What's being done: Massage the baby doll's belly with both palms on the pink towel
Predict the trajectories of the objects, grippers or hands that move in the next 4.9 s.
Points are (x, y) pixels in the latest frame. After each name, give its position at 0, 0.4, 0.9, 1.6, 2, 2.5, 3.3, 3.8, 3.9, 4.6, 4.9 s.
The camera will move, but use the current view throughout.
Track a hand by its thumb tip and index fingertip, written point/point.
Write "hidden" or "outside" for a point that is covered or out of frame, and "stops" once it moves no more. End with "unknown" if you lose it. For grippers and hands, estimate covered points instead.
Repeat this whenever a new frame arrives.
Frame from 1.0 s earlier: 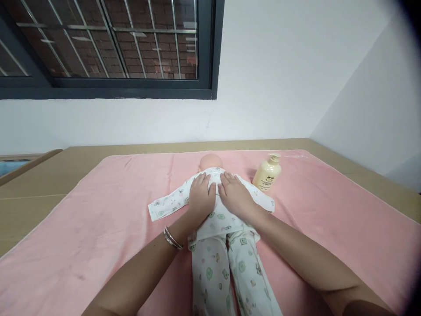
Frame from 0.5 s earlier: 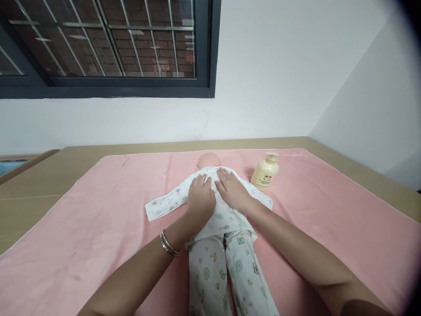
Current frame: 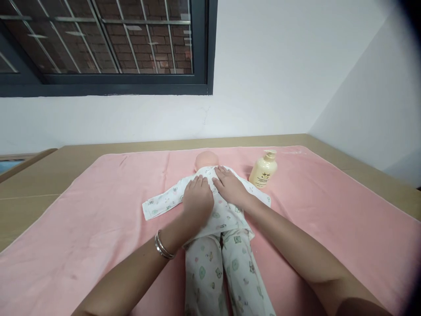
right hand: (214, 178)/(215, 168) (214, 184)/(214, 175) (213, 181)/(214, 170) (214, 182)/(216, 171) (214, 181)/(214, 171) (214, 182)/(214, 171) (213, 189)/(216, 176) (216, 179)/(215, 170) (214, 184)/(214, 173) (213, 188)/(214, 176) (213, 188)/(211, 179)

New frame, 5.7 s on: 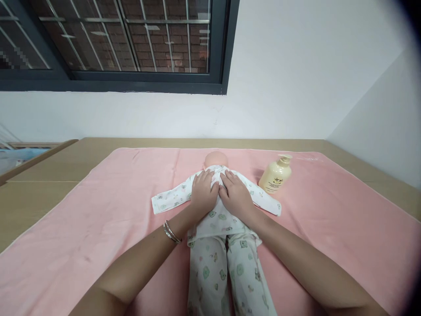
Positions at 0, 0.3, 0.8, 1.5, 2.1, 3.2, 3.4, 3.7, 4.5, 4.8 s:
left hand: (216, 182)/(215, 172) (216, 182)/(215, 173) (212, 181)/(207, 166) (213, 181)/(208, 167) (214, 180)/(211, 168) (225, 182)/(222, 167) (247, 173)/(243, 160) (254, 135)/(251, 141) (250, 151)/(259, 156) (220, 158)/(236, 155)

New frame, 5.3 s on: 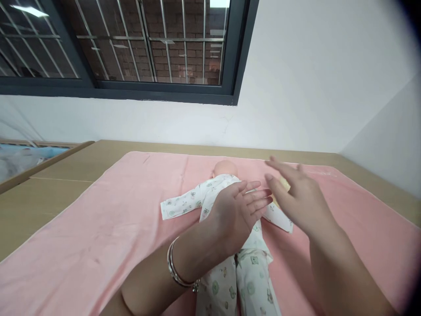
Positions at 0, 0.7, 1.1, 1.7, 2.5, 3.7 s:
left hand: (248, 181)/(263, 182) (233, 194)/(249, 180) (228, 192)/(246, 176) (245, 204)/(264, 192) (258, 211)/(262, 194) (259, 194)/(244, 170)
right hand: (269, 176)/(263, 163) (258, 195)/(249, 178) (261, 191)/(250, 175) (263, 200)/(247, 179) (256, 208)/(273, 169) (264, 302)/(243, 210)

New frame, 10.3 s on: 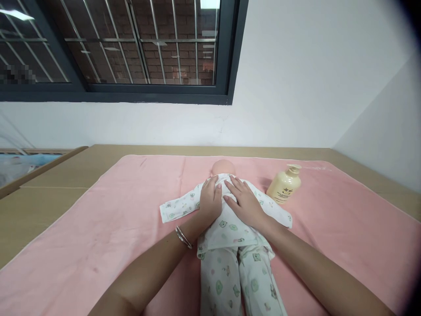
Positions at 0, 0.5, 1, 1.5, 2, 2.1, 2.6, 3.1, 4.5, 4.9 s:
left hand: (218, 184)/(221, 177) (219, 184)/(221, 177) (216, 186)/(219, 180) (219, 189)/(221, 182) (220, 188)/(223, 181) (219, 188)/(222, 180) (223, 189)/(223, 180) (216, 183)/(214, 175) (224, 196)/(223, 185) (222, 186)/(222, 180)
right hand: (225, 196)/(224, 182) (225, 196)/(223, 182) (227, 208)/(226, 190) (228, 197)/(234, 181) (227, 196)/(225, 180) (228, 192)/(230, 178) (229, 195)/(226, 181) (225, 202)/(224, 186) (230, 190)/(230, 179) (228, 204)/(226, 188)

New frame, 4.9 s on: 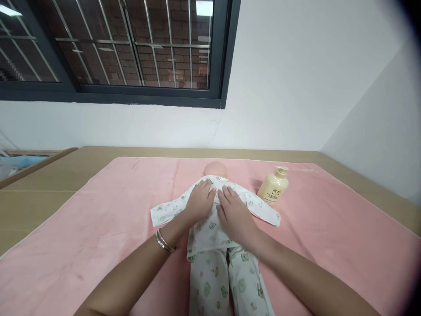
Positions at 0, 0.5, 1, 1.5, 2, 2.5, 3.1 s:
left hand: (213, 188)/(214, 182) (213, 204)/(216, 192) (216, 195)/(213, 183) (215, 193)/(211, 181) (222, 203)/(222, 193) (215, 191)/(215, 182) (213, 195)/(211, 183)
right hand: (218, 206)/(217, 191) (223, 195)/(224, 184) (221, 195)/(221, 182) (220, 201)/(221, 187) (223, 191)/(222, 179) (223, 204)/(218, 191) (222, 196)/(218, 180)

